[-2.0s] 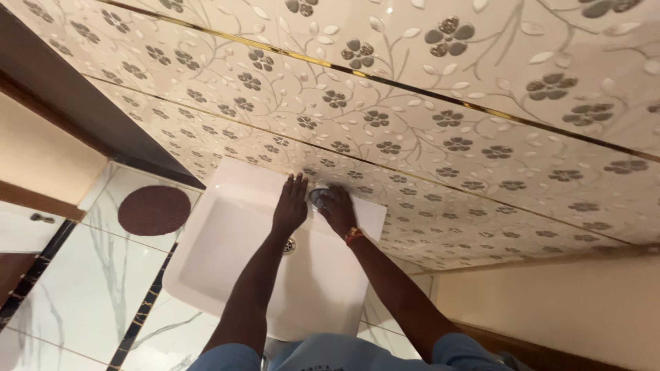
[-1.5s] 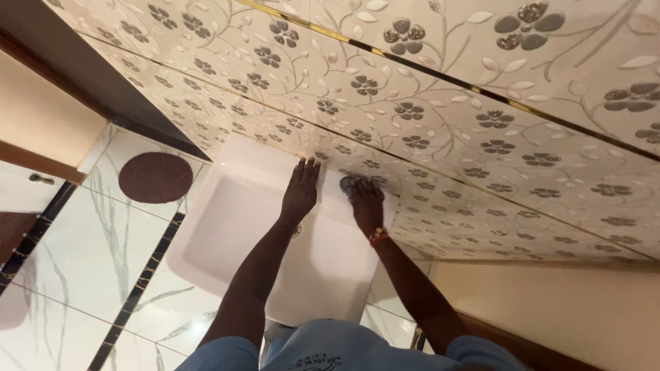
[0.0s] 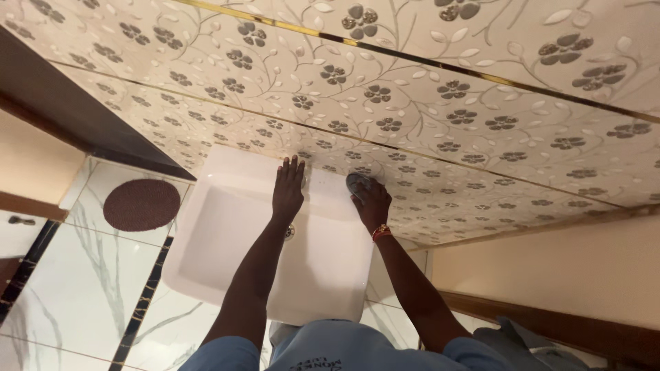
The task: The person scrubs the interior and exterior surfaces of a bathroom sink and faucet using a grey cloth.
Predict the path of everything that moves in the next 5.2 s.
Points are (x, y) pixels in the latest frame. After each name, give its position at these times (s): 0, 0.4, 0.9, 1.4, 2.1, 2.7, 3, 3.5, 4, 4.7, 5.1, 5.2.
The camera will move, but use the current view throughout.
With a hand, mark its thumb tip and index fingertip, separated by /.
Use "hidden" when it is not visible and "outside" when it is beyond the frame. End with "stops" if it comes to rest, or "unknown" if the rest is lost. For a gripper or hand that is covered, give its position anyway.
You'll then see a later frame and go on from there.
grey oval scrub brush: (357, 183) (348, 192) (324, 183) (355, 216) (312, 275) (315, 257) (326, 289) (291, 277) (325, 300) (271, 290) (328, 294) (319, 297)
left hand: (293, 184)/(302, 162) (293, 186)/(301, 164) (295, 186)/(302, 164) (292, 187)/(300, 165) (303, 295)/(274, 276) (304, 304)/(275, 298) (300, 303)/(270, 304) (296, 303)/(275, 302) (300, 302)/(273, 305) (301, 295)/(264, 305) stops
right hand: (352, 199)/(357, 185) (347, 205)/(349, 189) (325, 200)/(324, 181) (358, 232)/(354, 217) (317, 285)/(307, 278) (327, 256)/(308, 255) (342, 285)/(321, 289) (304, 279)/(278, 268) (329, 309)/(309, 286) (283, 301)/(256, 287) (341, 286)/(313, 293) (334, 286)/(306, 292)

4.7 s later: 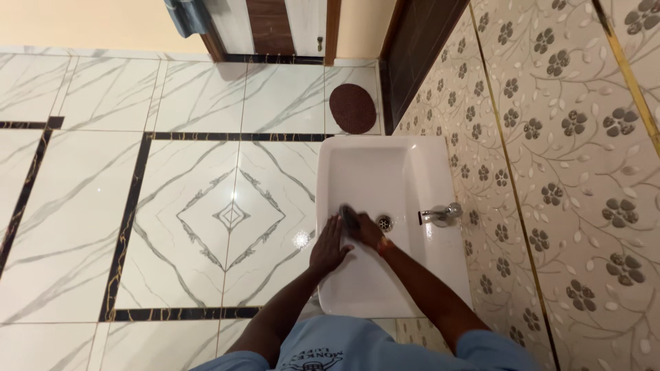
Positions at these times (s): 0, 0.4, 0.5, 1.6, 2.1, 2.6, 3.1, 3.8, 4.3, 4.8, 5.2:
grey oval scrub brush: (349, 220) (359, 272) (353, 265) (354, 277) (346, 202) (345, 170) (367, 169) (356, 218) (361, 286) (388, 279) (373, 285)
left hand: (356, 246)/(338, 217) (355, 246)/(340, 214) (353, 245)/(338, 215) (359, 244)/(339, 215) (358, 242)/(341, 216) (359, 242)/(341, 216) (358, 241)/(341, 216) (347, 242)/(343, 217) (353, 249)/(347, 225) (354, 279)/(347, 255) (356, 300)/(348, 273)
right hand: (342, 232)/(347, 206) (369, 284)/(355, 258) (367, 277)/(354, 251) (369, 285)/(349, 263) (347, 210)/(341, 185) (340, 185)/(349, 155) (363, 179)/(373, 155) (362, 224)/(354, 203) (371, 302)/(360, 278) (383, 287)/(390, 276) (366, 296)/(377, 280)

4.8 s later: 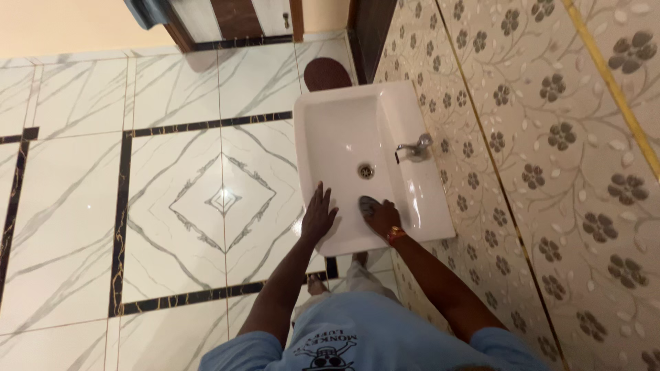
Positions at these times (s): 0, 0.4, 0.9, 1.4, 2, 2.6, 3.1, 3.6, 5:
grey oval scrub brush: (369, 208) (356, 216) (337, 217) (353, 212) (352, 217) (357, 218) (350, 214) (341, 206) (363, 199)
left hand: (337, 209)/(328, 189) (341, 228)/(330, 205) (340, 226)/(328, 202) (341, 222)/(328, 200) (341, 222)/(344, 208) (374, 226)/(364, 206) (366, 216)/(355, 199) (356, 213)/(347, 191) (368, 223)/(373, 222)
right hand: (366, 216)/(372, 206) (351, 225)/(360, 212) (337, 229)/(344, 214) (355, 218)/(354, 206) (358, 230)/(355, 202) (390, 181)/(388, 168) (381, 159)/(387, 137) (383, 159)/(385, 140) (386, 155)/(384, 142)

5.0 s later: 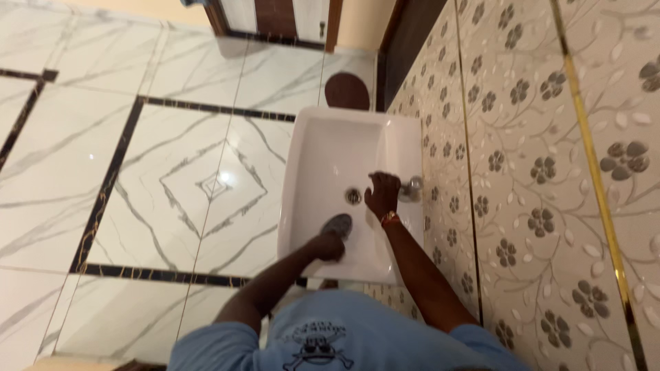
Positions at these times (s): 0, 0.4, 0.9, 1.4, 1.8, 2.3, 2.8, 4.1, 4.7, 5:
grey oval scrub brush: (337, 228) (325, 232) (310, 205) (335, 206) (337, 197) (339, 194) (343, 199) (310, 196) (352, 138) (332, 151)
left hand: (336, 253)/(341, 254) (300, 229)/(309, 223) (292, 196)/(295, 177) (287, 192)/(295, 176) (288, 192)/(294, 174) (289, 192)/(294, 174) (298, 196)/(298, 173) (303, 189)/(298, 167) stops
right hand: (369, 190)/(371, 177) (325, 222)/(328, 209) (302, 206)/(310, 188) (321, 212)/(357, 204) (318, 207)/(355, 201) (322, 203)/(355, 199) (332, 206)/(360, 197) (309, 207)/(311, 181) (342, 148)/(360, 121) (327, 160)/(338, 133)

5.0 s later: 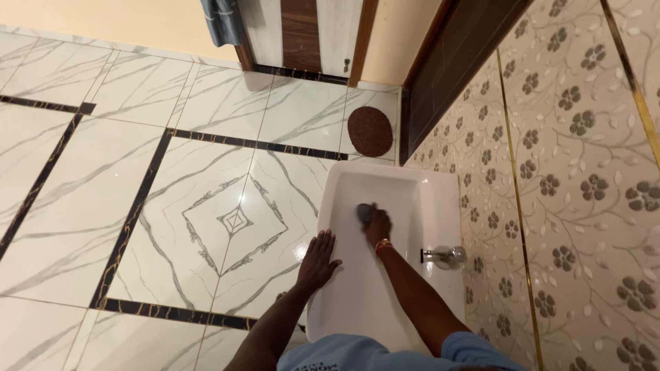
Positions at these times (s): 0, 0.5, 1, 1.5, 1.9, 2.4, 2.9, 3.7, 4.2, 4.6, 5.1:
grey oval scrub brush: (366, 214) (346, 319) (357, 236) (353, 206) (347, 282) (350, 263) (353, 188) (352, 210) (345, 244) (358, 191) (356, 209)
right hand: (361, 224)/(374, 196) (356, 338)/(339, 299) (356, 250)/(362, 219) (353, 218)/(357, 192) (358, 299)/(346, 272) (353, 277)/(352, 249) (348, 201)/(362, 178) (345, 222)/(360, 196) (334, 249)/(344, 239) (350, 204)/(369, 183) (351, 219)/(365, 195)

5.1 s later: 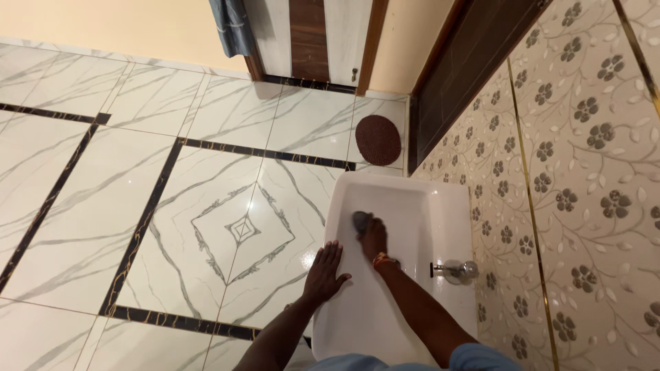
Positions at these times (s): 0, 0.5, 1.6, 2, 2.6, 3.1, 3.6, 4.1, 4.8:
grey oval scrub brush: (362, 223) (359, 241) (370, 313) (360, 297) (370, 270) (354, 247) (372, 238) (367, 257) (367, 259)
left hand: (352, 275)/(339, 245) (347, 274)/(336, 244) (347, 296)/(353, 266) (344, 296)/(351, 264) (346, 266)/(370, 244) (352, 248)/(374, 229) (362, 203)/(384, 192) (367, 183)/(390, 175) (371, 171)/(391, 169)
right hand: (357, 233)/(372, 209) (359, 256)/(362, 225) (354, 316)/(372, 311) (351, 303)/(363, 295) (360, 280)/(371, 267) (345, 249)/(356, 242) (358, 218)/(373, 228) (360, 234)/(377, 251) (369, 232)/(384, 261)

